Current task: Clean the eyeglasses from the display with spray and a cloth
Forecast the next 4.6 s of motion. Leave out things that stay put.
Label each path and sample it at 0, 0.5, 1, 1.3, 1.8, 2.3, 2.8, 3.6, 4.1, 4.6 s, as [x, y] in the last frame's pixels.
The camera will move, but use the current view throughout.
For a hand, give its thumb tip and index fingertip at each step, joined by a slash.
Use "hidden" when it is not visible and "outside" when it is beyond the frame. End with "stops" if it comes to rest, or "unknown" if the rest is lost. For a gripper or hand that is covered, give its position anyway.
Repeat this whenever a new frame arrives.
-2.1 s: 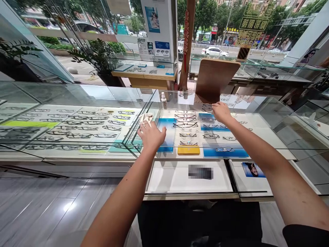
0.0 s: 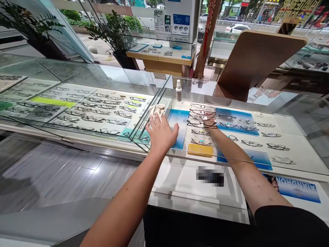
beige cleaning cloth: [157, 111] [157, 111] [157, 111] [157, 111] [157, 111] [158, 113] [134, 114] stops
left hand: [175, 124]/[164, 116] [175, 123]/[164, 116] [175, 123]/[165, 116] [176, 123]/[165, 116] [176, 122]/[163, 114] [170, 122]/[160, 122] [161, 129]/[155, 120] [128, 118]/[127, 114] [140, 125]/[136, 114] [141, 129]/[137, 116]

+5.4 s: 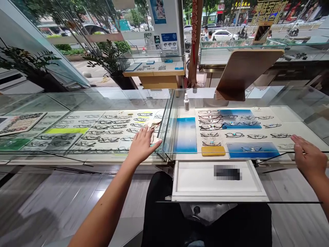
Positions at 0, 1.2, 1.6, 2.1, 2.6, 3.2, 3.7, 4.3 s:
thin metal-framed eyeglasses: [211, 127] [211, 125] [209, 124] [203, 152] [187, 165] [183, 135] stops
left hand: [161, 141]/[154, 130] [147, 131]/[149, 131] stops
right hand: [296, 144]/[291, 136] [216, 126]/[213, 124] [216, 124]/[213, 123] [214, 152]/[207, 150] [193, 163]/[193, 166] [187, 136]/[187, 137] [186, 137]/[187, 137] [187, 146]/[187, 147]

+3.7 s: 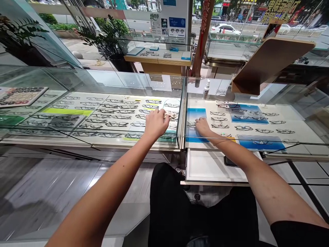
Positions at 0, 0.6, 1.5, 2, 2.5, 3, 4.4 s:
thin metal-framed eyeglasses: [227, 105] [227, 105] [227, 105] [227, 105] [227, 105] [225, 105] [200, 148]
right hand: [198, 126]/[197, 127] [199, 135]/[198, 136] unknown

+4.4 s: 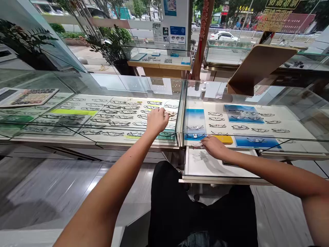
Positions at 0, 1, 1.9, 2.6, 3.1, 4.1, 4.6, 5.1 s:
thin metal-framed eyeglasses: [198, 145] [194, 118] stops
left hand: [167, 114]/[166, 115] [166, 114]/[165, 116] [166, 114]/[165, 116] [167, 114]/[166, 116] [167, 114]/[166, 114] [164, 113]/[164, 114] [158, 112]/[156, 110] [159, 112]/[155, 108]
right hand: [204, 144]/[202, 146] [196, 121]/[195, 120] [197, 121]/[195, 122] [195, 122]/[193, 121] [203, 153]/[207, 157] [233, 140]/[234, 134] [232, 129]/[231, 129] [229, 140]/[231, 129]

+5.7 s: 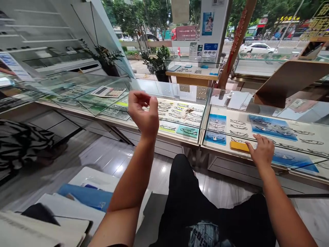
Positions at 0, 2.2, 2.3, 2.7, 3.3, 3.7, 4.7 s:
beige cleaning cloth: [187, 113] [187, 113] [187, 113] [187, 113] [187, 113] [187, 113] [229, 117]
left hand: [153, 97]/[150, 100] [179, 133]/[174, 122] [181, 140]/[178, 128] [186, 153]/[184, 141] [183, 167]/[182, 152] [191, 152]/[184, 157] [227, 114]/[230, 112]

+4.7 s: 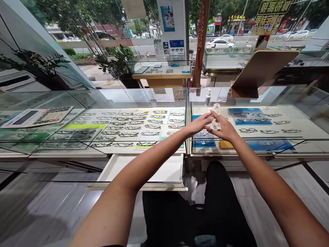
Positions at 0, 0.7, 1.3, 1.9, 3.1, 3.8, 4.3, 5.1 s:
beige cleaning cloth: [215, 118] [220, 113] stops
black-framed eyeglasses: hidden [175, 142] [175, 141] [174, 142] [171, 170] [178, 129] [178, 128] [176, 128]
left hand: [213, 118]/[215, 114] [171, 145]/[172, 143] [173, 143]/[176, 137] [174, 141]/[176, 134] [165, 166]/[173, 154] [178, 127]/[179, 119] [178, 127]/[180, 119] [175, 174]/[176, 173]
right hand: [208, 129]/[210, 112] [210, 122]/[216, 115] stops

